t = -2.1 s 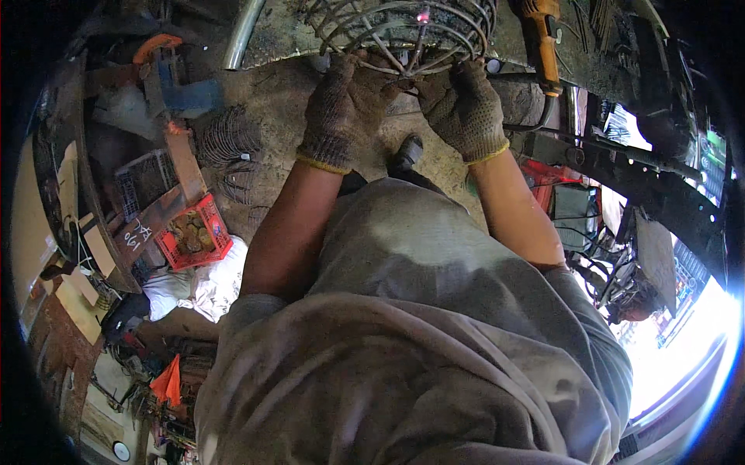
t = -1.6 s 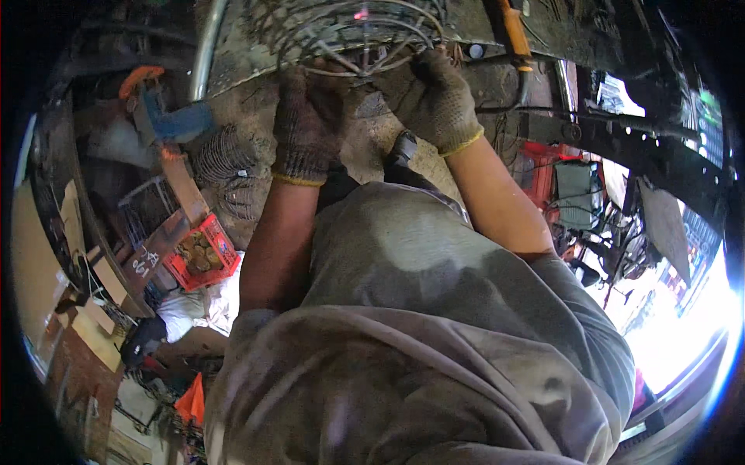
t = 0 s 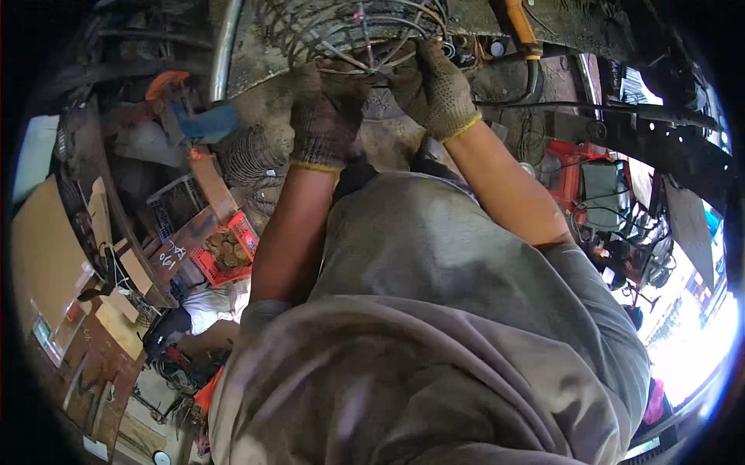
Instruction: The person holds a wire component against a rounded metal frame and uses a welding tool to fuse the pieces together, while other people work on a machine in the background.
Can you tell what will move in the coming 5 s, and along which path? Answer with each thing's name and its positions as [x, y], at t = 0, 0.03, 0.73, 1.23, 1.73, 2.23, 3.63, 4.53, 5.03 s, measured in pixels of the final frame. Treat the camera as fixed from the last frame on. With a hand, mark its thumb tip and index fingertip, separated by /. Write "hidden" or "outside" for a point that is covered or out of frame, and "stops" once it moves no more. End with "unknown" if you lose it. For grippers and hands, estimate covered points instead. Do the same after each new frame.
rounded metal wire cage frame: [355, 26] [353, 24] [352, 3] [354, 5] [353, 9] stops
left hand: [301, 66]/[326, 56] [302, 64]/[326, 56] [301, 48]/[330, 36] [298, 48]/[330, 38] [294, 51]/[334, 38] [294, 53]/[331, 41] [551, 381]/[581, 351] unknown
right hand: [430, 37]/[404, 36] [430, 38]/[407, 36] [424, 28]/[400, 23] [428, 29]/[396, 25] [432, 26]/[399, 27] [425, 27]/[395, 32] [466, 134]/[463, 138] [471, 186]/[473, 184] [459, 193]/[461, 196]

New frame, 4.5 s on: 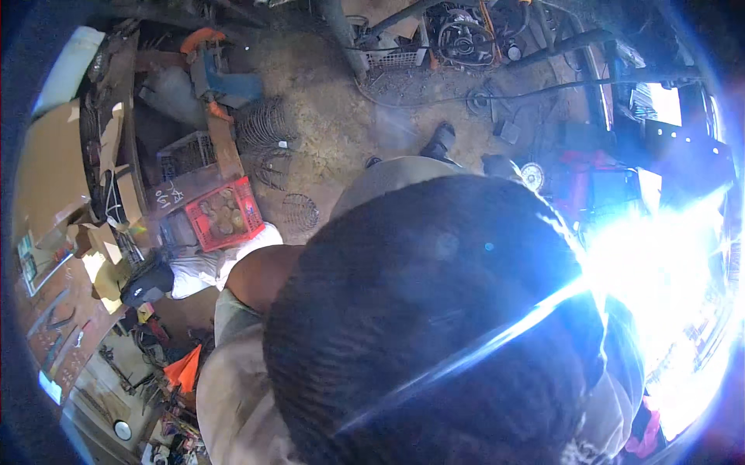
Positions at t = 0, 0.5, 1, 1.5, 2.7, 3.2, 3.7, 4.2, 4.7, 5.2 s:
right hand: [480, 165]/[483, 166] [468, 161]/[470, 169] [561, 27]/[567, 22] [546, 9]/outside [549, 17]/[561, 13] [545, 14]/[560, 9] [541, 15]/[554, 8] [538, 13]/[552, 9] [544, 7]/outside outside

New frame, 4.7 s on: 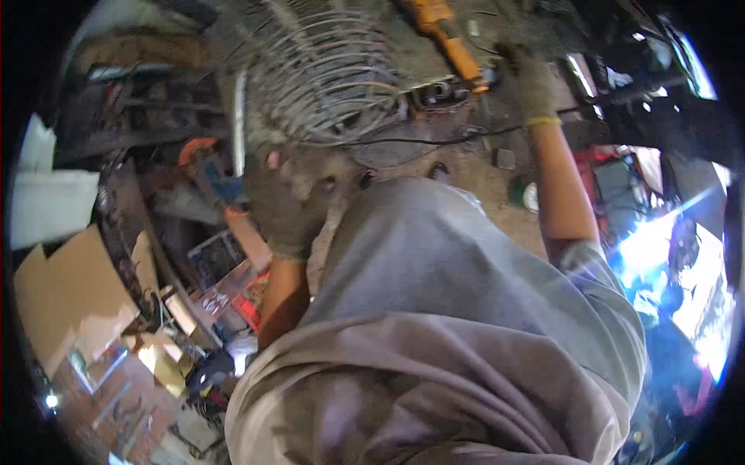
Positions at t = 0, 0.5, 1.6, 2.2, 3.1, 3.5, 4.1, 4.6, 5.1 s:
left hand: [332, 177]/[280, 151] [318, 182]/[294, 159] [323, 151]/[330, 145] [330, 157]/[322, 143] [330, 165]/[317, 140] [322, 158]/[313, 143] [333, 157]/[325, 141] [298, 155]/[301, 145] [309, 153]/[310, 142]
right hand: [500, 60]/[503, 45] [527, 31]/[532, 28] [382, 126]/[383, 120] [377, 131]/[383, 128] stops

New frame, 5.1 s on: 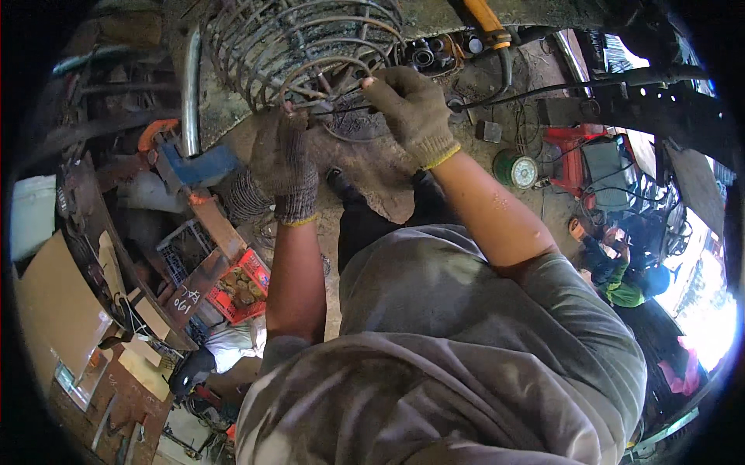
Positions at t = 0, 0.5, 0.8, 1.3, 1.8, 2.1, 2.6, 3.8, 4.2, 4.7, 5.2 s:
curved wire piece: [326, 59] [330, 54] [330, 54] [329, 53] [330, 54] [330, 53] [329, 54] [306, 56] [318, 42] stops
black welding electrode holder: [663, 74] [663, 74] [663, 74] [663, 74] [663, 74] [663, 74] [663, 74] [684, 83] [680, 136] [611, 161] [564, 152]
left hand: [278, 120]/[280, 106] [272, 124]/[281, 107] [274, 131]/[279, 112] [299, 121]/[294, 106] [295, 119]/[289, 108] [297, 118]/[290, 106] [274, 128]/[279, 109] [291, 110]/[280, 99] [302, 98]/[296, 94] stops
right hand: [367, 85]/[374, 84] [371, 81]/[378, 86] [370, 81]/[375, 88] [372, 81]/[377, 86] [380, 88]/[378, 84] [409, 100]/[402, 97] [426, 99]/[417, 95] [656, 68]/[654, 83] [651, 133]/[649, 117] [563, 177]/[565, 143] [526, 182]/[530, 145]

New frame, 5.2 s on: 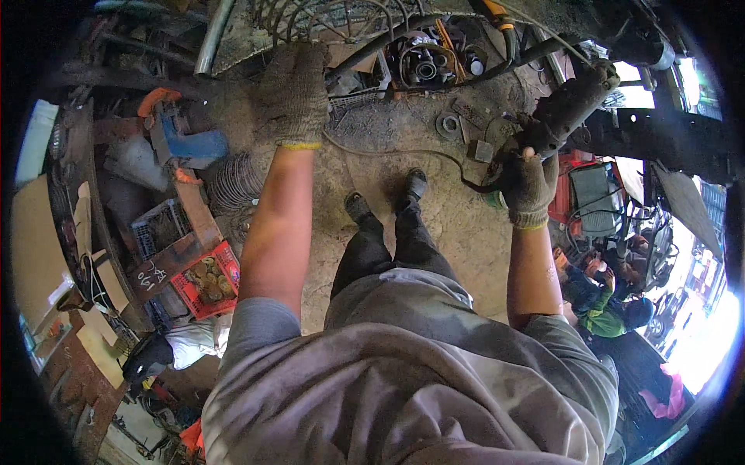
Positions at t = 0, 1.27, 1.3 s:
black welding electrode holder: [565, 112] [551, 92] [551, 91]
right hand: [528, 147]/[530, 122] [521, 135]/[513, 112] [521, 135]/[513, 112]

